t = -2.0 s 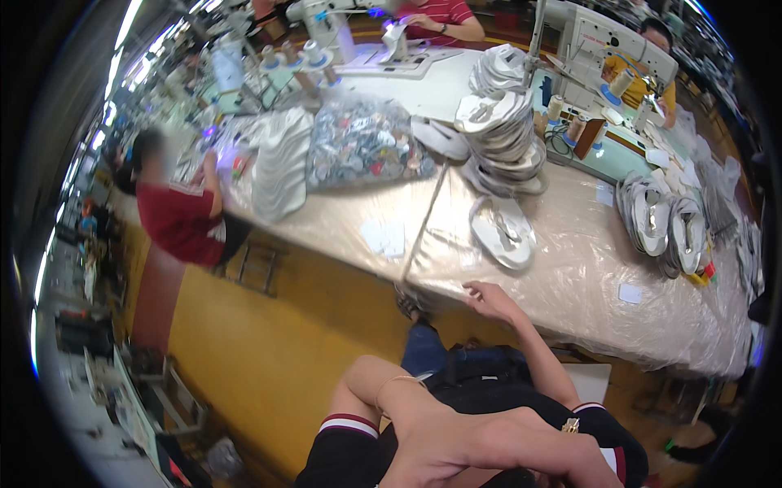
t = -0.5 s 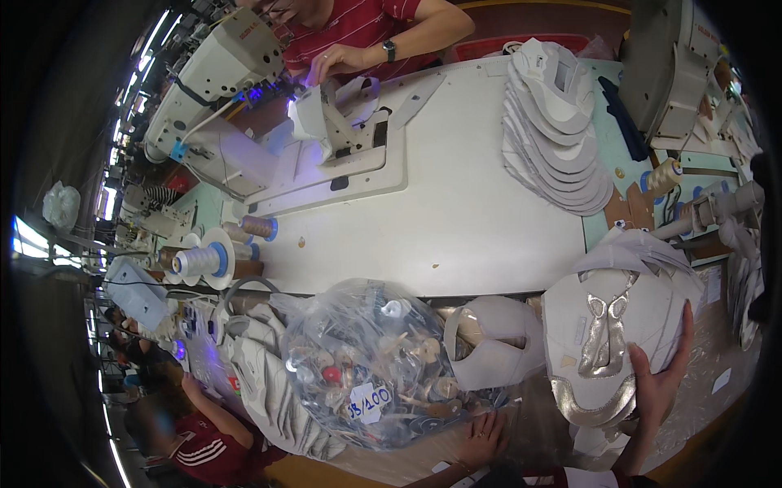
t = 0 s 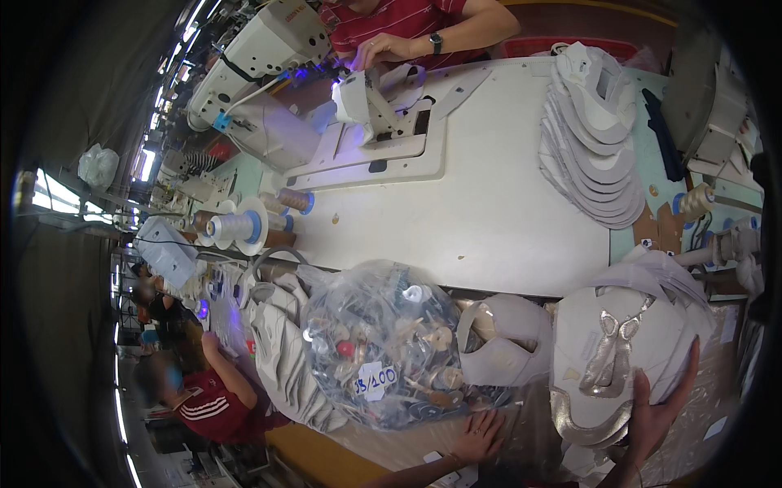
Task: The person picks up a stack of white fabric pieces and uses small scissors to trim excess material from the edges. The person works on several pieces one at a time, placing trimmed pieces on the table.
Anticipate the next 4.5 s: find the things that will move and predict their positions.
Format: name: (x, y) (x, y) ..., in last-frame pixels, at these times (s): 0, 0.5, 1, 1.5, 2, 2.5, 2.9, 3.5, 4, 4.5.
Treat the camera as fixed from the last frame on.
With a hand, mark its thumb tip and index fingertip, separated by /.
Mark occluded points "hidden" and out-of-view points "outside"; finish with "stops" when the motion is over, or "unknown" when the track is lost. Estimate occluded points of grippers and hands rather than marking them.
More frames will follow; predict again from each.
tall stack of white shoe uppers: (626, 354) (626, 354) (626, 354) (619, 353) (621, 353) (650, 399) (634, 372) (641, 414) (637, 396) (650, 438)
left hand: (503, 439)/(502, 416) (502, 439)/(501, 416) (500, 441)/(499, 417) (493, 438)/(492, 414) (508, 433)/(509, 403) (537, 363)/(555, 336) (578, 333)/(580, 318) (542, 363)/(554, 348) (557, 344)/(573, 338) (582, 395)/(596, 372)
right hand: (642, 374)/(697, 342) (643, 375)/(694, 344) (642, 376)/(693, 346) (645, 372)/(689, 340) (644, 360)/(689, 332) (545, 440)/(553, 432) (662, 358)/(692, 336) (596, 428)/(651, 390) (608, 414)/(669, 357) (635, 445)/(693, 382)

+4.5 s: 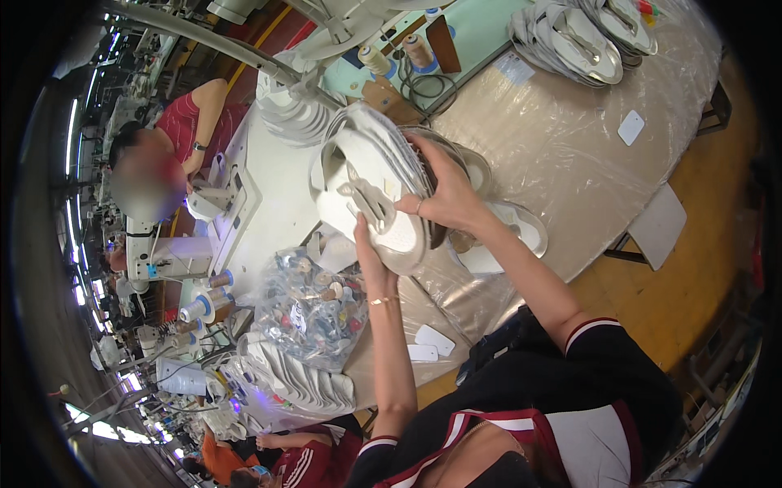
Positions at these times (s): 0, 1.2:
tall stack of white shoe uppers: (391, 189) (459, 158)
left hand: (359, 217)/(373, 200) (388, 232)/(419, 201)
right hand: (400, 203)/(411, 135) (524, 130)/(510, 112)

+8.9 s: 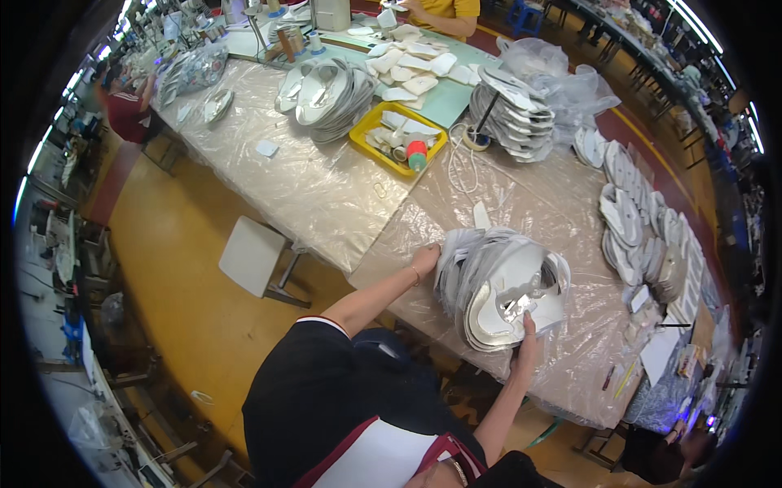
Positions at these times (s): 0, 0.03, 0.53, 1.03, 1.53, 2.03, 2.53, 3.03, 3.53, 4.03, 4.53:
tall stack of white shoe uppers: (501, 288) (499, 288) (487, 276) (480, 273) stops
short stack of white shoe uppers: hidden hidden hidden hidden (483, 264) (596, 319) (561, 319) stops
left hand: (439, 243)/(442, 254) (435, 245)/(432, 256) (431, 248)/(441, 252) (459, 263)/(454, 245) (448, 272)/(441, 244) (488, 379)/(509, 357) (496, 358)/(503, 345) (493, 353)/(498, 344) (520, 339)/(517, 321) (573, 320)/(591, 306) (592, 312)/(592, 309)
right hand: (524, 315)/(530, 308) (524, 313)/(529, 307) (507, 296)/(514, 293) (491, 292)/(512, 286) (492, 298)/(520, 292) (607, 353)/(599, 338) (569, 333)/(566, 337) (612, 362)/(624, 363) (616, 374)/(624, 376) (602, 377)/(607, 376) (607, 386)/(614, 383)

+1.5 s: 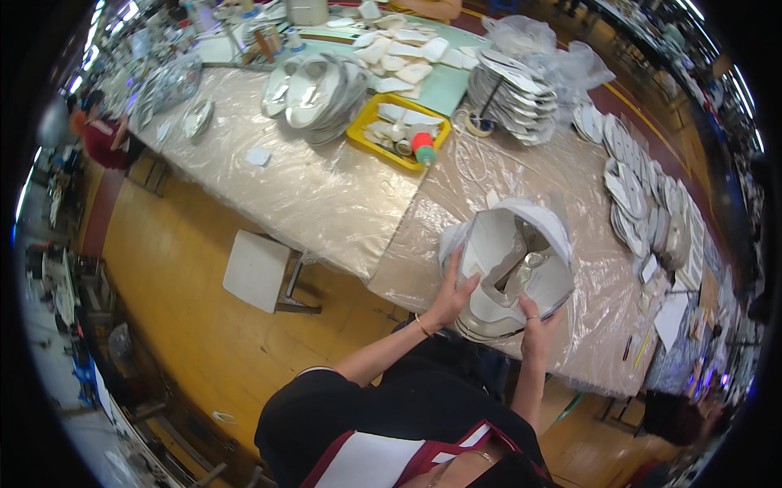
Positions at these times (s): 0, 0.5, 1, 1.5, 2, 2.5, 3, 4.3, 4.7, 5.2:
short stack of white shoe uppers: (516, 266) (624, 305) (580, 301) stops
single white shoe upper: hidden hidden (582, 303) (582, 305) (582, 305) (582, 305) (584, 307) (556, 385) (558, 384) (560, 370)
small red-handled scissors: (628, 348) (628, 348) (628, 348) (628, 348) (628, 348) (625, 348) (635, 354) (601, 370) stops
left hand: (477, 275)/(463, 245) (530, 376)/(547, 352) (523, 347)/(527, 334) (519, 343)/(522, 334) (544, 327)/(540, 310) (594, 302)/(610, 288) (611, 293)/(611, 290) (586, 369)/(578, 351) (590, 370)/(586, 363) (590, 362)/(584, 352)
right hand: (524, 296)/(547, 285) (632, 334)/(623, 319) (589, 314)/(584, 317) (629, 335)/(641, 335) (633, 346)/(641, 347) (621, 351)/(626, 349) (627, 359)/(632, 355) (598, 373)/(592, 361) (596, 371)/(595, 361) (593, 367)/(595, 353)

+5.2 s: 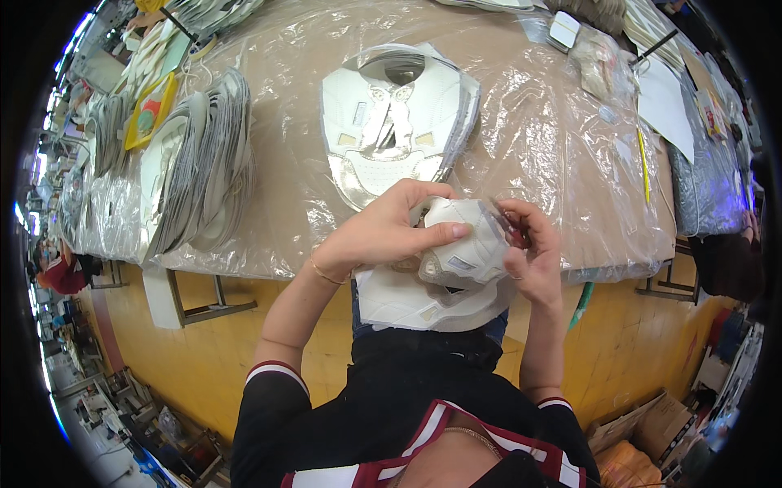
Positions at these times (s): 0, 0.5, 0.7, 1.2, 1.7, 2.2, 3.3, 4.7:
short stack of white shoe uppers: (398, 124) (398, 124) (398, 124) (398, 124) (398, 124) (398, 124) (370, 63) (371, 45)
single white shoe upper: (440, 271) (437, 283) (435, 289) (435, 292) (429, 272) (422, 264) (376, 219) (297, 338)
small red-handled scissors: (511, 227) (510, 233) (481, 250) (480, 252) (526, 265) (520, 260) (478, 54) (614, 299)
clear plastic table cover: (499, 140) (499, 140) (499, 140) (499, 140) (499, 140) (499, 140) (499, 140) (458, 155)
left hand: (469, 232)/(460, 213) (447, 219)/(462, 227) (446, 221)/(461, 230) (448, 223)/(461, 235) (402, 192)/(425, 205) (370, 225)/(427, 165) (284, 157)/(303, 153) (310, 287)/(310, 299)
right hand: (501, 240)/(499, 205) (490, 243)/(510, 220) (476, 267)/(493, 230) (479, 264)/(491, 238) (503, 269)/(497, 245) (479, 263)/(476, 265) (422, 60)/(449, 44) (613, 279)/(602, 285)

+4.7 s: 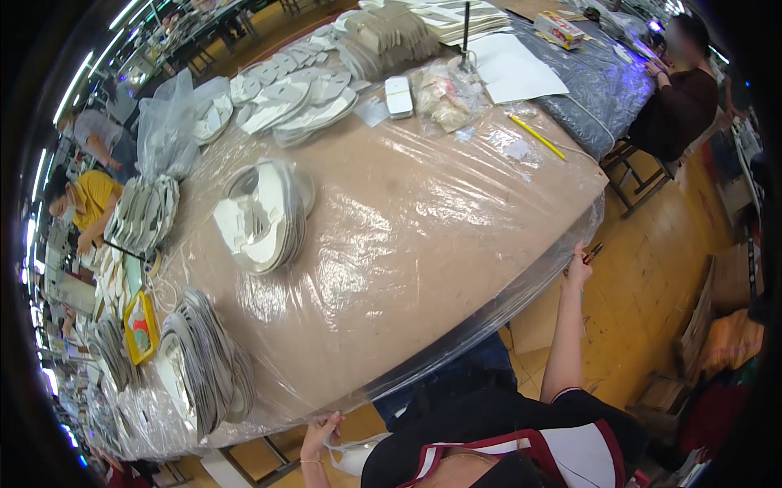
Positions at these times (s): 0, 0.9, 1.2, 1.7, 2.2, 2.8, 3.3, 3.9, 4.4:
single white shoe upper: (352, 456) (351, 455) (355, 463) (349, 449) (355, 453) (352, 451) (340, 439) (329, 465) (380, 324)
small red-handled scissors: (591, 254) (609, 187) (613, 185) (582, 112) (532, 101) (509, 102) (619, 157) (602, 202) (574, 258)
clear plastic table cover: (385, 250) (387, 240) stops
small white scrap: (516, 149) (516, 149) (516, 149) (516, 149) (516, 149) (505, 108) (609, 155) hidden hidden
left hand: (335, 413)/(343, 422) (332, 413)/(335, 417) (339, 423)/(342, 428) (332, 412)/(335, 411) (336, 412)/(341, 412) (338, 414)/(343, 411) (332, 416)/(337, 418) (326, 415)/(329, 434) (294, 266)/(315, 290)
right hand: (578, 241)/(573, 253) (601, 173)/(607, 189) (604, 171)/(611, 188) (580, 115)/(580, 109) (530, 113)/(532, 115) (505, 109)/(514, 109) (612, 157)/(613, 156) (550, 249)/(552, 255) (589, 250)/(562, 233)

